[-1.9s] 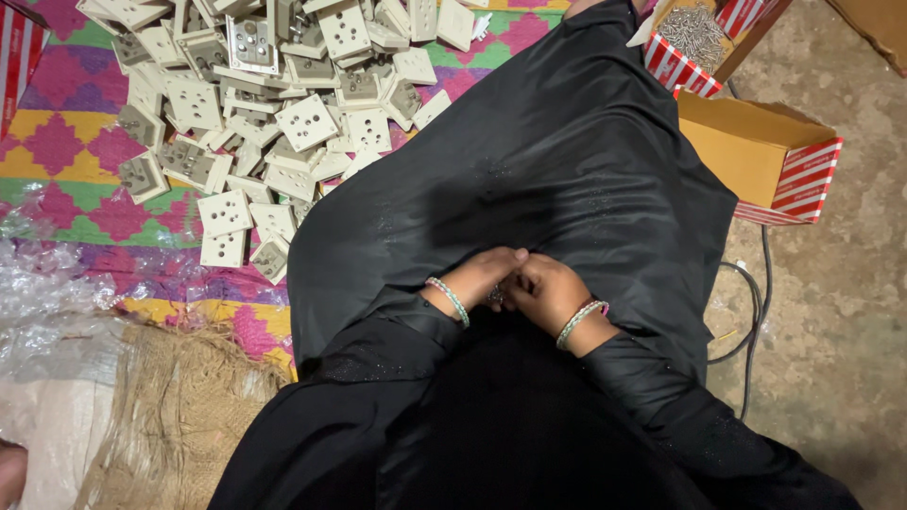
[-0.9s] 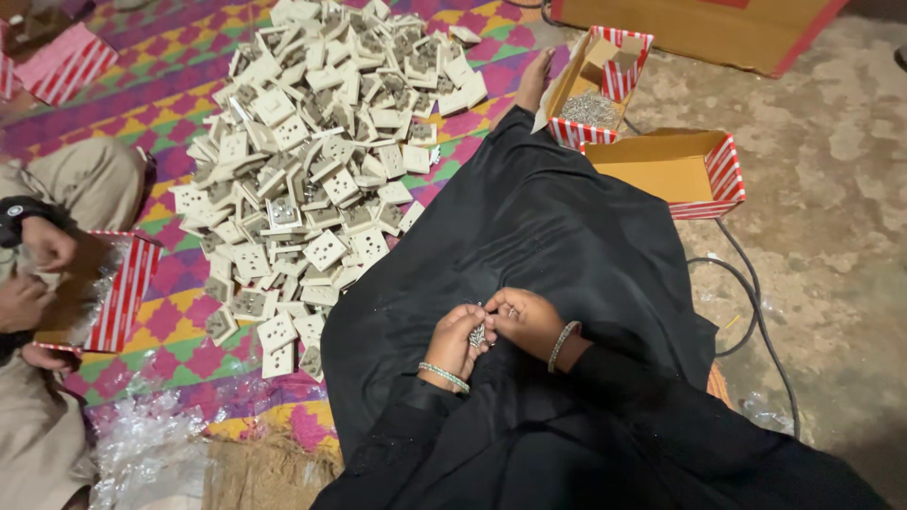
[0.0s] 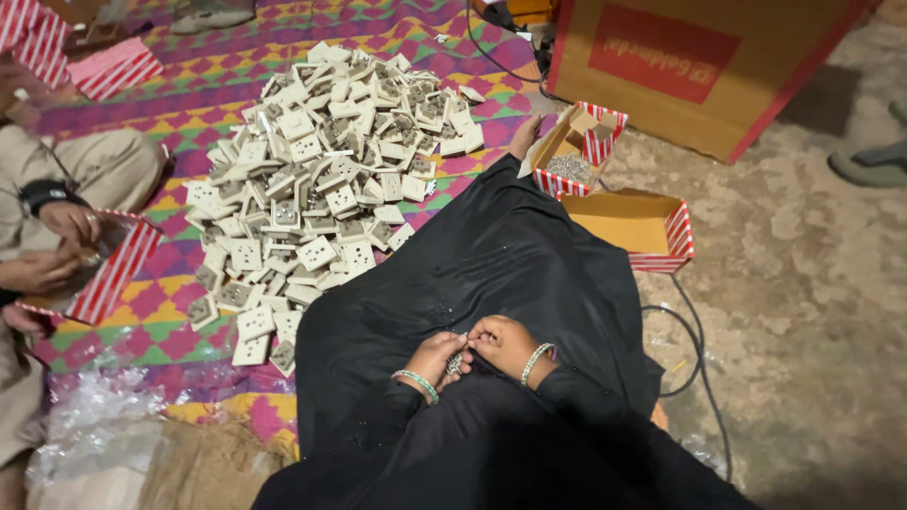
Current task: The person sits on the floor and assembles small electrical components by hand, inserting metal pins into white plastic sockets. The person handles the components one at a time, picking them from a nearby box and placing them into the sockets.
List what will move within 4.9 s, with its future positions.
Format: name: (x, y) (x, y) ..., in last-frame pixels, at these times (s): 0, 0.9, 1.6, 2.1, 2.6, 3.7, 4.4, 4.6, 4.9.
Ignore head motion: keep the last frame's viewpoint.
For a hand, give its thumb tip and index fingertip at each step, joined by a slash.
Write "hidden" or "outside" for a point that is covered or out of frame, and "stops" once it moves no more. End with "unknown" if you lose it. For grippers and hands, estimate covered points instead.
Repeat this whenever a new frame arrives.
left hand: (462, 337)/(466, 345) (467, 328)/(467, 332) (466, 326)/(469, 338) (462, 322)/(467, 329) (462, 324)/(470, 336) (445, 311)/(464, 323) (455, 316)/(471, 339) (454, 316)/(470, 339) (465, 331)/(467, 334)
right hand: (475, 341)/(474, 338) (471, 332)/(474, 330) (470, 333)/(474, 331) (477, 325)/(480, 325) (475, 326)/(479, 325) (482, 315)/(480, 321) (466, 349)/(463, 344) (466, 347)/(465, 343) (469, 330)/(468, 330)

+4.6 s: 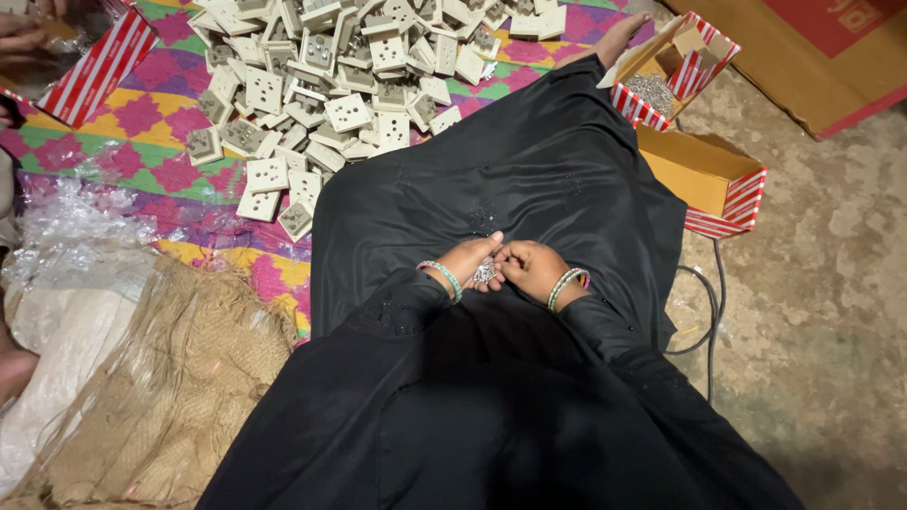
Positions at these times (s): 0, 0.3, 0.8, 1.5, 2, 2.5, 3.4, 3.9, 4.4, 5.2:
left hand: (497, 232)/(505, 260) (500, 250)/(499, 254) (496, 241)/(497, 251) (498, 240)/(499, 253) (498, 238)/(498, 253) (502, 236)/(504, 251) (506, 245)/(503, 252) (499, 231)/(509, 254) (500, 233)/(509, 258) (504, 252)/(505, 258)
right hand: (503, 267)/(501, 262) (509, 251)/(507, 250) (507, 252)/(507, 252) (508, 252)/(507, 252) (510, 251)/(510, 252) (513, 246)/(513, 249) (513, 251)/(512, 250) (500, 270)/(496, 260) (498, 272)/(501, 271) (507, 253)/(506, 253)

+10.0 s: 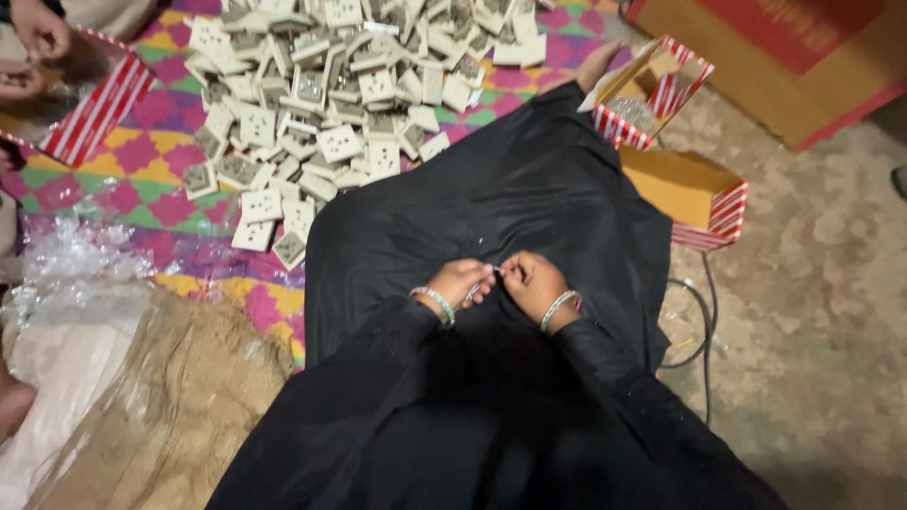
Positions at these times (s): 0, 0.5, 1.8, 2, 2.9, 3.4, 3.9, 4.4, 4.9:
left hand: (487, 268)/(490, 281) (480, 259)/(486, 276) (489, 285)/(487, 289) (484, 279)/(485, 288) (481, 265)/(486, 279) (486, 274)/(486, 291) (470, 258)/(475, 273) stops
right hand: (507, 273)/(508, 270) (511, 267)/(510, 267) (495, 288)/(499, 288) (495, 287)/(496, 285) (497, 282)/(501, 282) (500, 281)/(504, 282) (515, 268)/(513, 268) (488, 287)/(488, 287) (486, 291)/(491, 291)

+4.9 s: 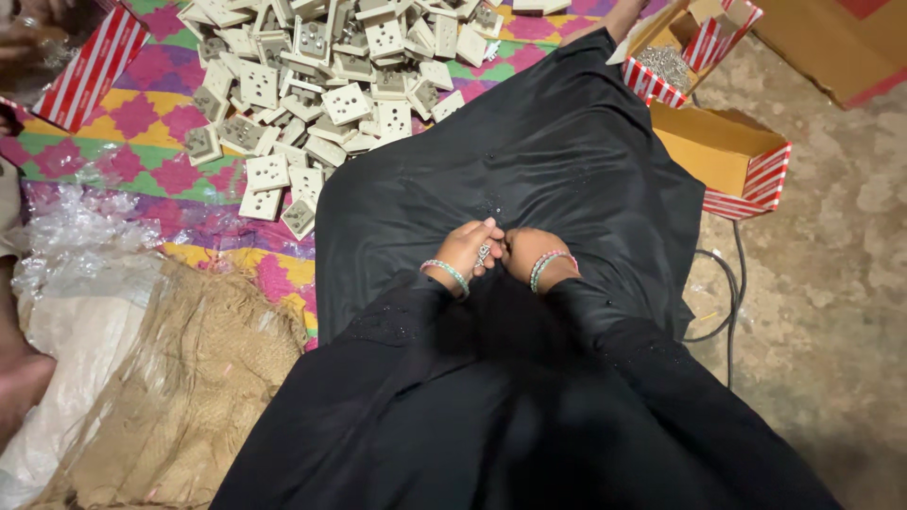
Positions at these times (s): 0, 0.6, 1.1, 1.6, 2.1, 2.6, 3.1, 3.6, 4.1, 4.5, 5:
left hand: (489, 219)/(499, 235) (507, 234)/(503, 244) (500, 236)/(504, 242) (502, 236)/(502, 241) (503, 233)/(505, 239) (506, 233)/(508, 238) (509, 233)/(507, 240) (508, 237)/(505, 242) (498, 222)/(505, 235) (500, 230)/(507, 240) (502, 233)/(507, 246)
right hand: (505, 251)/(511, 250) (508, 241)/(513, 240) (513, 242)/(511, 235) (520, 240)/(517, 236) (525, 242)/(519, 236) stops

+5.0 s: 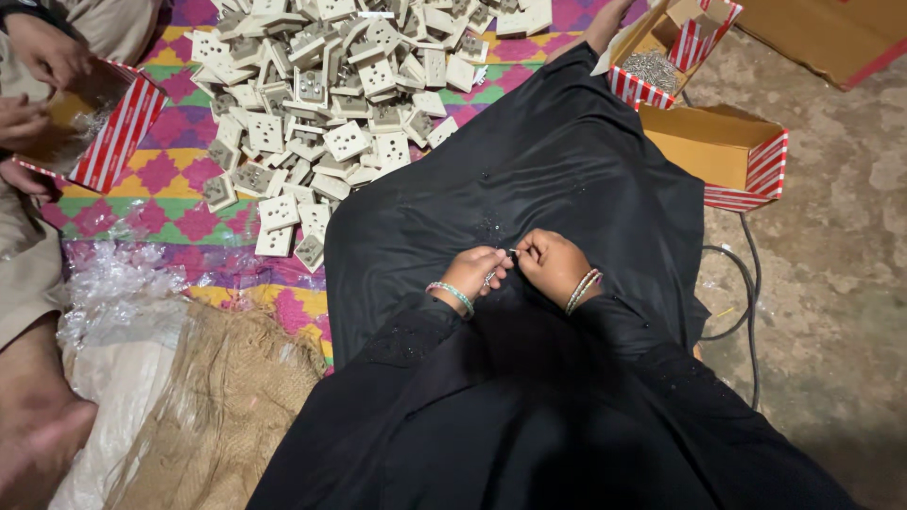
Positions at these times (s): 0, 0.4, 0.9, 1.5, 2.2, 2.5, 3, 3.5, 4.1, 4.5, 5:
right hand: (520, 253)/(523, 252) (519, 256)/(523, 256) (521, 263)/(519, 262) (539, 245)/(531, 243) (504, 271)/(501, 274) (505, 265)/(508, 265) (508, 263)/(509, 264) (507, 264)/(508, 264) (511, 261)/(512, 262) (518, 257)/(517, 259) (513, 263)/(515, 263)

